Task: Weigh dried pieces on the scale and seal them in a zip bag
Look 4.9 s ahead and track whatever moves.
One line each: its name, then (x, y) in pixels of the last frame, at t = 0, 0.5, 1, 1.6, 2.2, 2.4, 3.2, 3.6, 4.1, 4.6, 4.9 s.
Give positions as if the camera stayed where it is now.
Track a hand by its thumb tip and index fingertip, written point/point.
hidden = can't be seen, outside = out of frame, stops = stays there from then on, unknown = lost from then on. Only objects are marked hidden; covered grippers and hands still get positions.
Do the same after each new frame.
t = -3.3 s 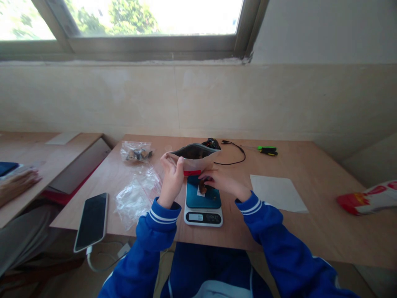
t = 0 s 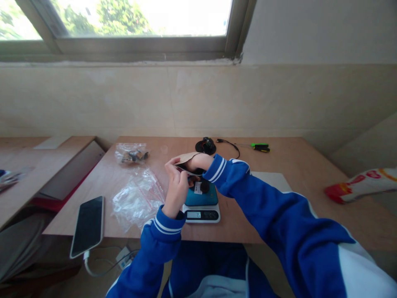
kraft paper pouch with red label: (188, 164) (190, 163) (187, 165) (191, 157) (194, 154) stops
bunch of brown dried peel pieces: hidden hidden hidden (202, 137) (194, 186) (195, 194) (196, 197) (196, 198) (198, 193) (212, 190) (212, 195)
left hand: (183, 172)/(180, 162) (181, 165)/(182, 159) (173, 159)/(176, 158) (171, 148)/(172, 150) (171, 145)/(173, 148) unknown

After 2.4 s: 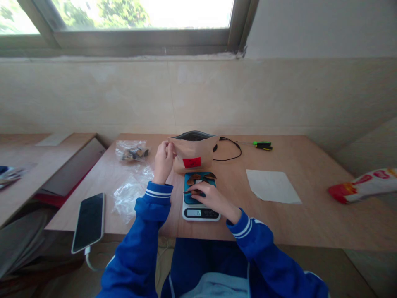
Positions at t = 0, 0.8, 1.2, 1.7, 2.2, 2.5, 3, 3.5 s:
bunch of brown dried peel pieces: (195, 192) (196, 195) (195, 196) (198, 191) (212, 188) (212, 193) stops
right hand: (192, 196)/(187, 192) (198, 200)/(193, 198) (195, 205)/(194, 200) (196, 188)/(195, 189) (218, 182)/(218, 184) (218, 186)/(219, 191) (223, 186)/(223, 189) (231, 192)/(230, 195)

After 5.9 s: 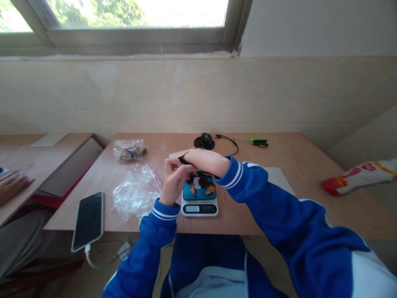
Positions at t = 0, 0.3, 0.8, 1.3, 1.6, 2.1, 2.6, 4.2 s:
kraft paper pouch with red label: (181, 158) (188, 158) (193, 147) (193, 147) (193, 147) (193, 147) (193, 147) (180, 160)
orange-brown dried peel piece: hidden (198, 155) (198, 189) stops
left hand: (189, 169)/(194, 168) (185, 162)/(188, 159) (184, 149)/(185, 137) (174, 166)/(175, 159) (177, 193)/(180, 192) (175, 192)/(179, 190) (193, 152)/(193, 133) (192, 171)/(185, 170)
right hand: (185, 165)/(185, 167) (202, 152)/(195, 150) (200, 187)/(197, 188) (207, 186)/(202, 185) (227, 202)/(220, 201) (225, 205)/(218, 204) (221, 161)/(212, 154) (181, 167)/(181, 174)

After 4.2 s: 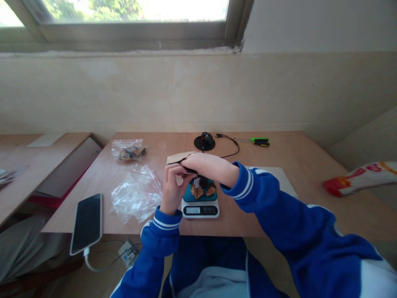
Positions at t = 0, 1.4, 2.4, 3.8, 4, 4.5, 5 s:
kraft paper pouch with red label: (181, 161) (193, 148) stops
clear zip bag: hidden hidden hidden (145, 191) (156, 194) (172, 189) (156, 192)
small tan dried peel piece: hidden (188, 182) (187, 192) (187, 192) (187, 192) hidden hidden
left hand: (193, 173)/(185, 172) (185, 183)/(183, 179) (180, 185)/(180, 185) (156, 201)/(155, 201) (161, 216)/(161, 213) (191, 225)/(191, 214) (168, 206)/(172, 213)
right hand: (182, 169)/(181, 176) (190, 183)/(188, 178) (214, 180)/(207, 180) (226, 207)/(220, 206) (204, 194)/(193, 195) (195, 204)/(187, 198) (172, 205)/(166, 203)

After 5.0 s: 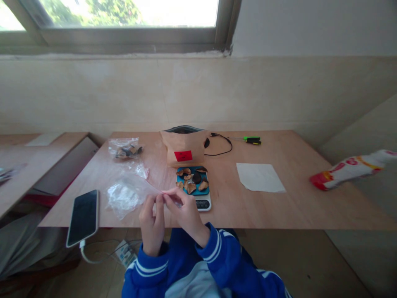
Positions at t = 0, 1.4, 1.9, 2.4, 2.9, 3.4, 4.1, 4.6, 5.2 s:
clear zip bag: (149, 184) (198, 183) (177, 171) (170, 172) (172, 174) (177, 175) (181, 173) (182, 174) (145, 178)
bunch of dark dried peel pieces: (194, 175) (194, 175) (194, 175) (196, 181) (198, 185) (218, 158) (184, 157) (187, 168) (152, 170)
left hand: (160, 197)/(164, 204) (178, 179)/(179, 176) (151, 167)/(154, 168) (143, 169)/(144, 170) (147, 171)/(149, 172) (155, 169)/(158, 171) (168, 166)/(169, 164) (175, 168)/(177, 166) (113, 172)/(115, 173)
right hand: (163, 196)/(158, 195) (204, 166)/(202, 167) (188, 194)/(194, 167) (190, 188)/(194, 172) (198, 182)/(194, 180) (217, 154)/(213, 158) (183, 164)/(187, 166) (181, 179)/(195, 179) (186, 172)/(181, 174)

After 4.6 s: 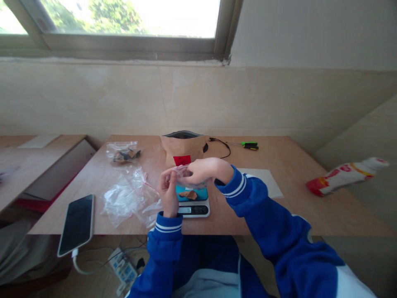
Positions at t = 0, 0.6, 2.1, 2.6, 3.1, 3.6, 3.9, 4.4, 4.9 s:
clear zip bag: (182, 180) (144, 183) (182, 180) (185, 181) (183, 179) (181, 178) (185, 178) (186, 178) (189, 178)
bunch of dark dried peel pieces: (187, 174) (152, 175) (188, 182) (188, 187) (189, 181) (187, 177) (188, 178) (188, 176) (193, 180)
left hand: (175, 173)/(176, 171) (112, 177)/(113, 178) (160, 171)/(161, 170) (169, 171)/(171, 170) (167, 171)/(168, 169) (166, 172)/(167, 172) (177, 179)/(165, 164) (184, 182)/(188, 183) (184, 176)/(188, 176)
right hand: (180, 184)/(195, 185) (185, 177)/(181, 180) (194, 146)/(187, 151) (178, 178)/(189, 189) (176, 165)/(186, 172) (180, 152)/(189, 159) (182, 155)/(189, 161) (189, 151)/(195, 161) (189, 166)/(191, 172)

